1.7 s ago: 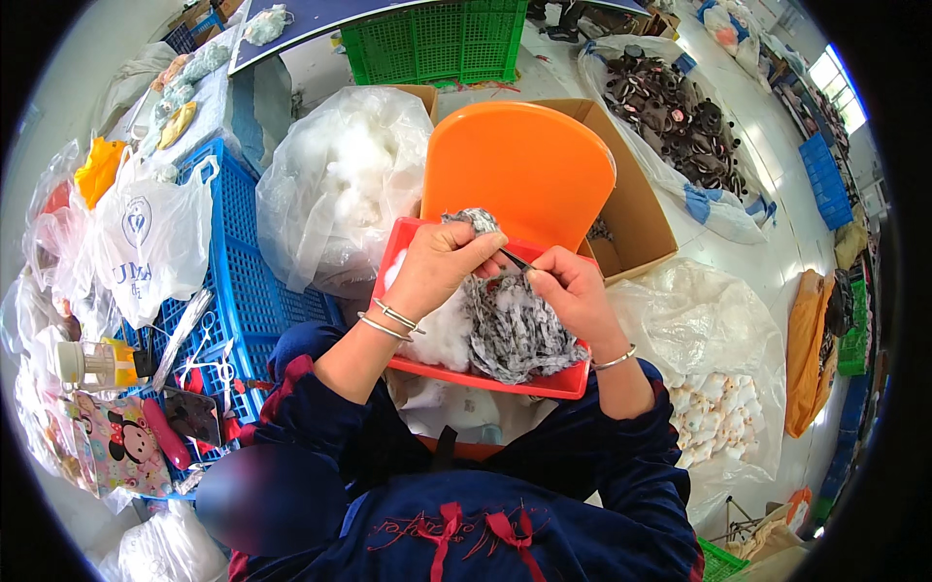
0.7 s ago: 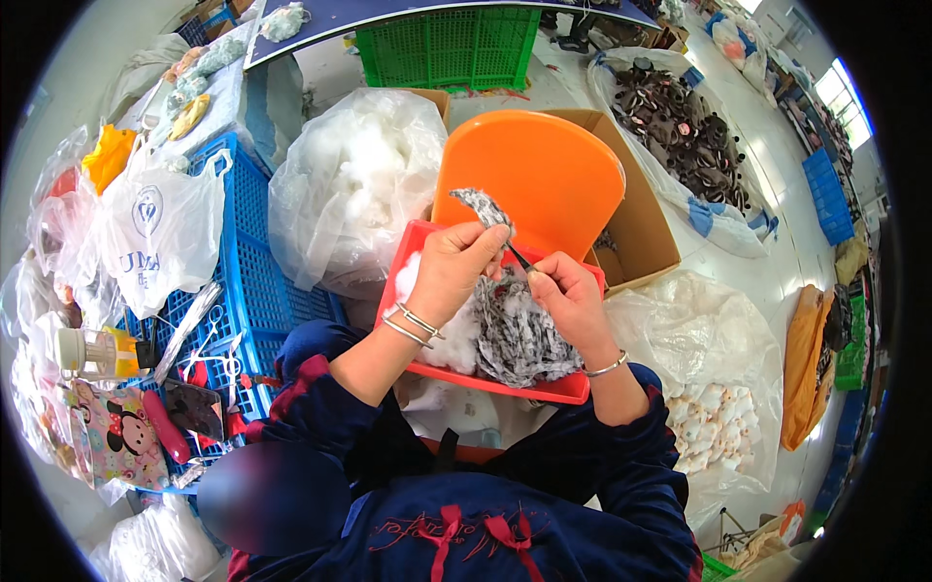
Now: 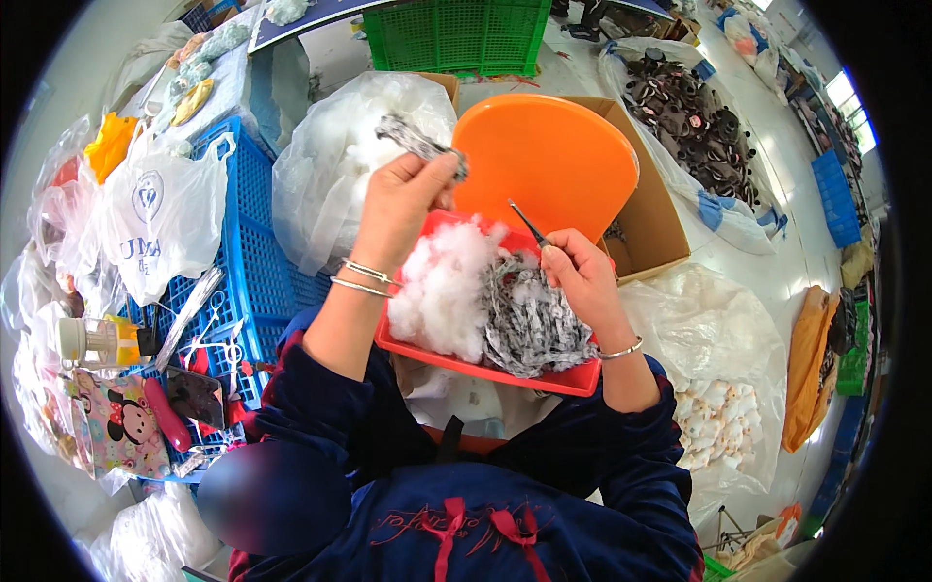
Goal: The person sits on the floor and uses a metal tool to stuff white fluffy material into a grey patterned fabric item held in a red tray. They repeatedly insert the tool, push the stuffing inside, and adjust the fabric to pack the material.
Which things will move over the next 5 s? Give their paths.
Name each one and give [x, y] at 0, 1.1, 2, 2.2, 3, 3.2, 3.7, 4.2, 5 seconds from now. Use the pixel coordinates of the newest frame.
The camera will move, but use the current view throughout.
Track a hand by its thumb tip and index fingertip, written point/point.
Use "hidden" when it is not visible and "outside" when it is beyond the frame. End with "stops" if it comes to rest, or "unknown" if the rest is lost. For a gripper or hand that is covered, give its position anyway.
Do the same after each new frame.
grey patterned fabric tube: [422, 145] [437, 196] [452, 219] [460, 224] [458, 198] [513, 229] [503, 211] [476, 205] [469, 180]
metal tweezers: [533, 230] [489, 314] [547, 217] [516, 218] [590, 207] [575, 214] [568, 221] [608, 219] [547, 238]
tuft of white stuffing: hidden hidden hidden [495, 263] [549, 258] [544, 257] [537, 249] [569, 240] [508, 238]
left hand: [456, 163]/[451, 185] [445, 229]/[430, 237] [466, 236]/[456, 247] [470, 235]/[466, 248] [467, 227]/[459, 237] [515, 245]/[514, 263] [514, 238]/[503, 259] [482, 240]/[470, 257] [468, 182]/[485, 195]
right hand: [548, 251]/[545, 254] [499, 324]/[503, 317] [532, 234]/[527, 230] [493, 249]/[503, 223] [557, 235]/[550, 222] [548, 239]/[538, 226] [542, 242]/[534, 227] [576, 243]/[569, 230] [518, 265]/[511, 249]

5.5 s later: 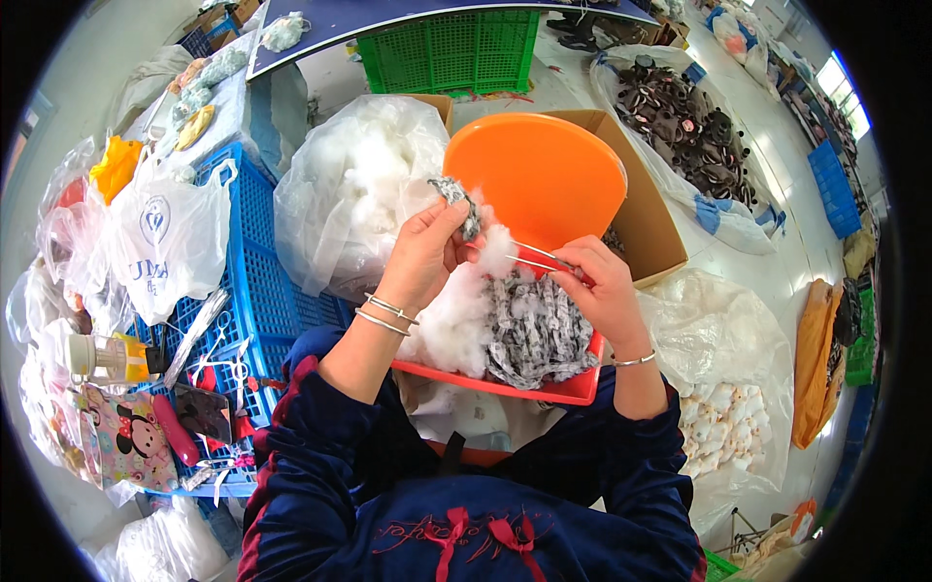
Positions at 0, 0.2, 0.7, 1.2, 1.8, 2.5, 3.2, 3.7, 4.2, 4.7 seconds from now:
grey patterned fabric tube: [459, 204] [475, 213] [479, 211] [495, 221] [477, 213] [463, 204] [477, 213] [483, 214] [481, 224] [496, 240]
tuft of white stuffing: [495, 249] [508, 259] [505, 245] [517, 265] [511, 268] [510, 266] [517, 271] [512, 274] [506, 276] [518, 276]
left hand: [460, 206]/[473, 216] [477, 219]/[490, 228] [488, 230]/[502, 235] [500, 240]/[515, 253] [503, 235]/[495, 257] [497, 230]/[492, 254] [511, 240]/[504, 268] [512, 241]/[501, 271] [499, 230]/[490, 262] [507, 241]/[502, 261]
right hand: [559, 271]/[560, 258] [558, 272]/[560, 258] [570, 272]/[572, 262] [563, 277]/[565, 270] [557, 275]/[563, 275] [561, 270]/[568, 270] [549, 272]/[557, 273] [540, 275]/[547, 278] stops

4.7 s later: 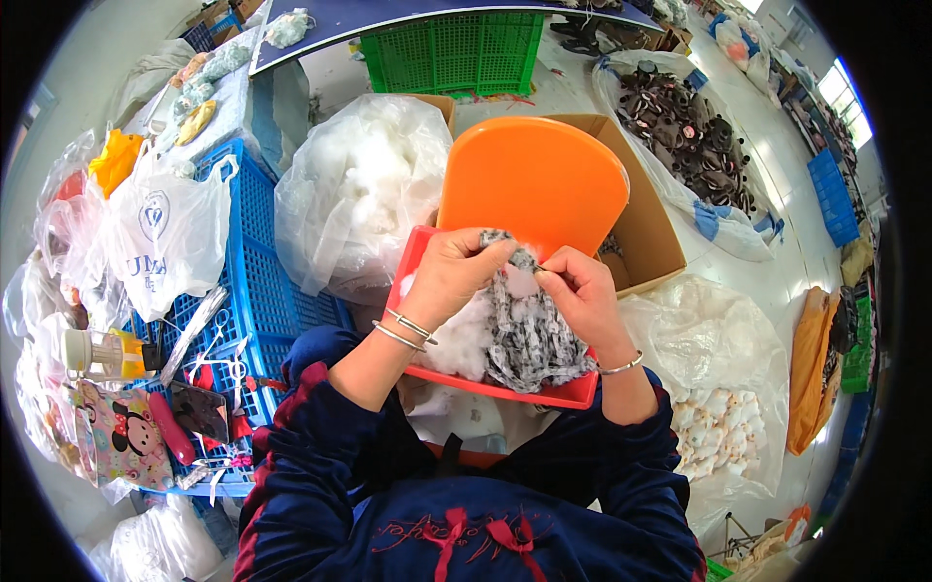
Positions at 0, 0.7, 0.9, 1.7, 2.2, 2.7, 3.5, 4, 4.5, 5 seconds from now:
grey patterned fabric tube: [499, 243] [515, 251] [535, 276] [572, 265] [556, 267] [481, 239] [478, 247] [522, 243] [680, 183] hidden
metal tweezers: [537, 269] [590, 224] [560, 237] [638, 209] [597, 217] [558, 237] [549, 259] [598, 256] [723, 227] hidden
tuft of white stuffing: [520, 279] [509, 305] [506, 330] [529, 339] [515, 346] [531, 298] [538, 308] stops
left hand: [510, 245]/[505, 264] [522, 259]/[527, 291] [540, 283]/[542, 310] [541, 306]/[547, 326] [543, 312]/[527, 321] [514, 252]/[512, 260] [523, 253]/[522, 267] [477, 210]/[478, 225] [480, 221]/[494, 226] [482, 233]/[492, 243]
right hand: [542, 276]/[547, 280] [567, 255]/[567, 268] [540, 264]/[529, 269] [607, 222]/[599, 229] [572, 235]/[563, 236] [530, 273]/[529, 264] [523, 285]/[529, 255] [560, 274]/[567, 270] [705, 218]/[706, 221] [490, 289]/[505, 284]

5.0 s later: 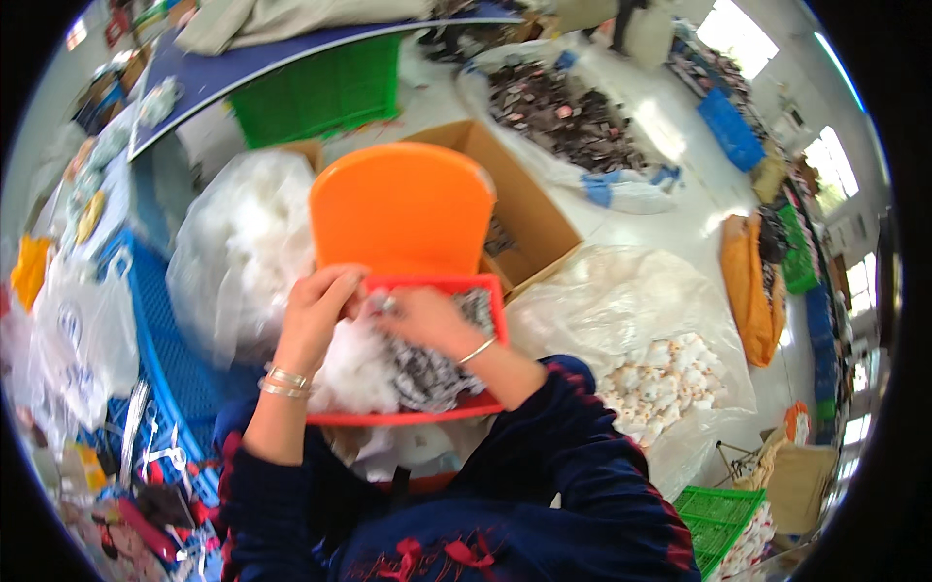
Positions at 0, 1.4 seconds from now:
grey patterned fabric tube: [382, 304] [357, 294]
left hand: [351, 274]/[364, 280] [337, 277]/[332, 280]
right hand: [383, 321]/[399, 312] [396, 301]/[394, 301]

